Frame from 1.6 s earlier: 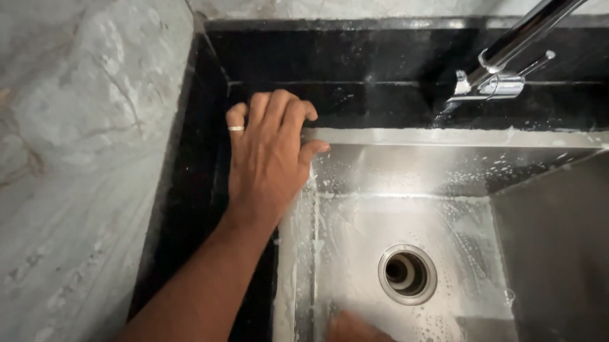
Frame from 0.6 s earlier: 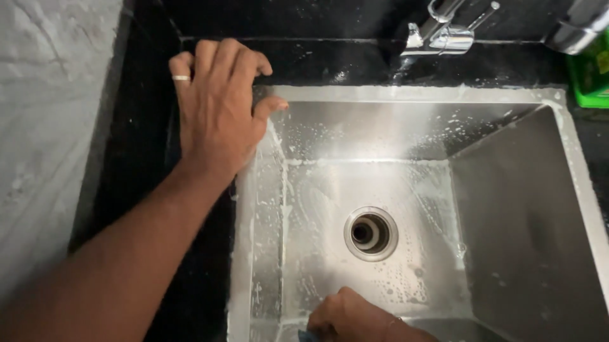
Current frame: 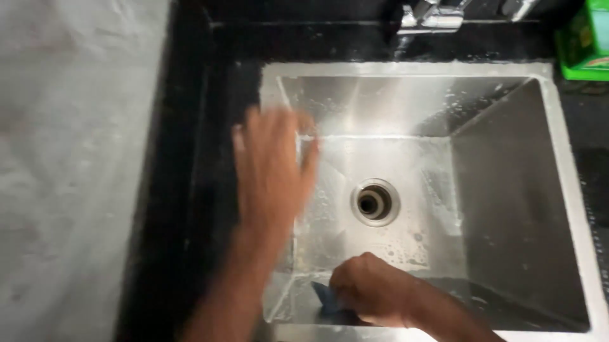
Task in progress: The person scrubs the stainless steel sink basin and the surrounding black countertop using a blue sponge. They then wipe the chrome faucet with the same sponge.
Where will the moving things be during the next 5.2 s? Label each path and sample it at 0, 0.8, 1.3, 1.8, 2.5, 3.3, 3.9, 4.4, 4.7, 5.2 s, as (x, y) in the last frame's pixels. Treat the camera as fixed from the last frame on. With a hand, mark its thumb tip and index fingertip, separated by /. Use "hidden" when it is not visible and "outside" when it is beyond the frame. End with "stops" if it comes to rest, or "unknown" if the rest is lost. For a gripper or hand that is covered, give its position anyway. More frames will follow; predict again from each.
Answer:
blue scrub sponge: (326, 298) (335, 339) (349, 333) (302, 320) (336, 309) (380, 289) (369, 278) (370, 283) (372, 287) (392, 308)
left hand: (318, 142)/(305, 124) (338, 241)/(325, 225) (332, 241)/(320, 225) (323, 237)/(317, 227) (334, 240)/(320, 225) (316, 245)/(319, 232) (315, 242)/(322, 228) (314, 242)/(322, 228) (314, 244)/(322, 228) (310, 245)/(317, 227)
right hand: (339, 304)/(329, 303) outside/(339, 330) (367, 333)/(339, 321) (311, 341)/(314, 320) (357, 310)/(352, 309) (376, 283)/(380, 284) (359, 282)/(355, 281) (380, 273)/(369, 275) (386, 276)/(363, 280) (400, 296)/(378, 297)

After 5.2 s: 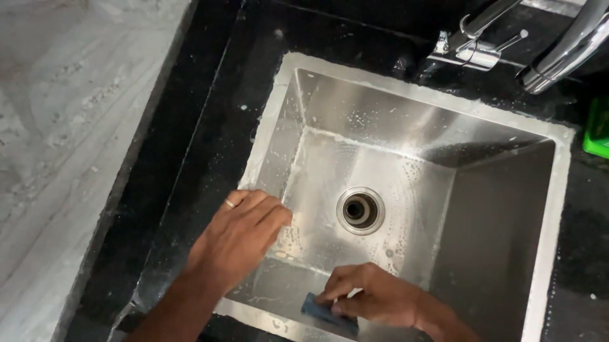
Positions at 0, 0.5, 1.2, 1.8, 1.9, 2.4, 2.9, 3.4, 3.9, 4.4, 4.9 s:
blue scrub sponge: (328, 314) (310, 319) (293, 312) (286, 307) (300, 318) (327, 326) (341, 326) (346, 325) (339, 309) (340, 308) (359, 334)
left hand: (272, 232)/(284, 218) (276, 228)/(283, 220) (278, 223)/(281, 219) (277, 223)/(279, 218) (277, 224)/(280, 217) (278, 230)/(276, 221) (280, 229)/(277, 221) (282, 231)/(279, 223) (281, 236)/(280, 227) stops
right hand: (339, 307)/(319, 301) (327, 327)/(315, 317) (306, 332)/(301, 308) (300, 328)/(298, 304) (322, 324)/(313, 307) (340, 334)/(336, 319) (362, 327)/(356, 323) (367, 321)/(361, 317) (355, 310)/(342, 304) (352, 312)/(338, 306) (388, 336)/(364, 325)

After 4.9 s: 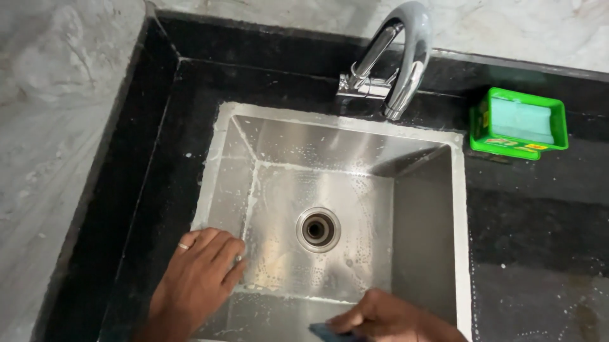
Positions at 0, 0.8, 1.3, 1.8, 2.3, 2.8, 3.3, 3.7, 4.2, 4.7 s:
blue scrub sponge: (330, 332) outside outside outside outside outside outside outside outside outside
left hand: (244, 264)/(241, 249) outside outside outside outside outside outside outside outside outside
right hand: (355, 328)/(333, 324) outside/(397, 333) outside outside outside outside outside outside (473, 327)/(482, 287) (470, 311)/(470, 276)

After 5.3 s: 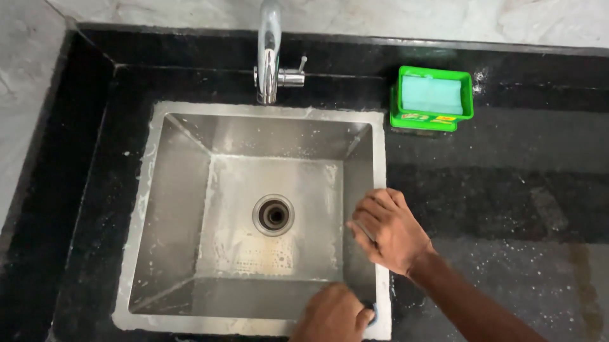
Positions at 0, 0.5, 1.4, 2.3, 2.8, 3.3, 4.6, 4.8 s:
blue scrub sponge: (371, 314) (366, 316) (358, 318) (384, 285) (373, 305) (360, 273) (352, 266) (347, 240)
left hand: (366, 319)/(352, 311) (326, 294)/(323, 285) (354, 314)/(355, 307) (381, 273)/(374, 277) (376, 284)/(366, 283) (360, 278)/(351, 286) (347, 276)/(351, 263) (346, 268)/(343, 242)
right hand: (355, 231)/(356, 224) (356, 230)/(359, 223) (358, 228)/(363, 224) (358, 228)/(363, 225) (360, 226)/(365, 225) (360, 224)/(366, 225) (384, 207)/(379, 196) (383, 208)/(380, 197)

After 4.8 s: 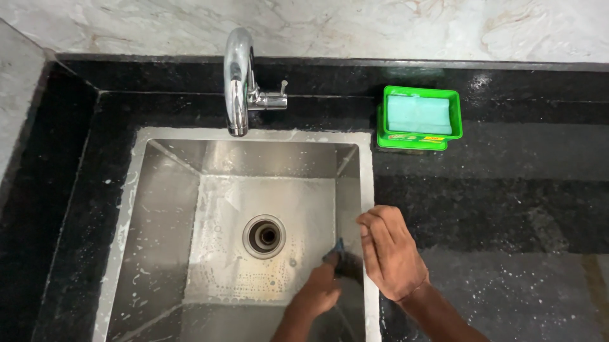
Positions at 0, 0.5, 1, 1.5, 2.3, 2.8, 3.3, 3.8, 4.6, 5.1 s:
blue scrub sponge: (338, 256) (347, 280) (355, 286) (366, 285) (357, 274) (350, 252) (352, 261) (354, 252) (353, 234) (353, 228)
left hand: (336, 285)/(335, 257) (339, 290)/(338, 285) (345, 287)/(353, 276) (363, 290)/(361, 272) (266, 300)/(276, 291) (228, 274)/(236, 265) (166, 186)/(174, 172) (191, 157)/(172, 152) (297, 148)/(308, 150) (328, 149)/(350, 134)
right hand: (364, 229)/(360, 218) (365, 226)/(362, 217) (366, 225)/(362, 219) (380, 225)/(374, 222) (348, 285)/(363, 263) (345, 271)/(353, 248) (350, 279)/(354, 257) (352, 275)/(356, 252) (352, 255)/(357, 231) (353, 245)/(358, 226)

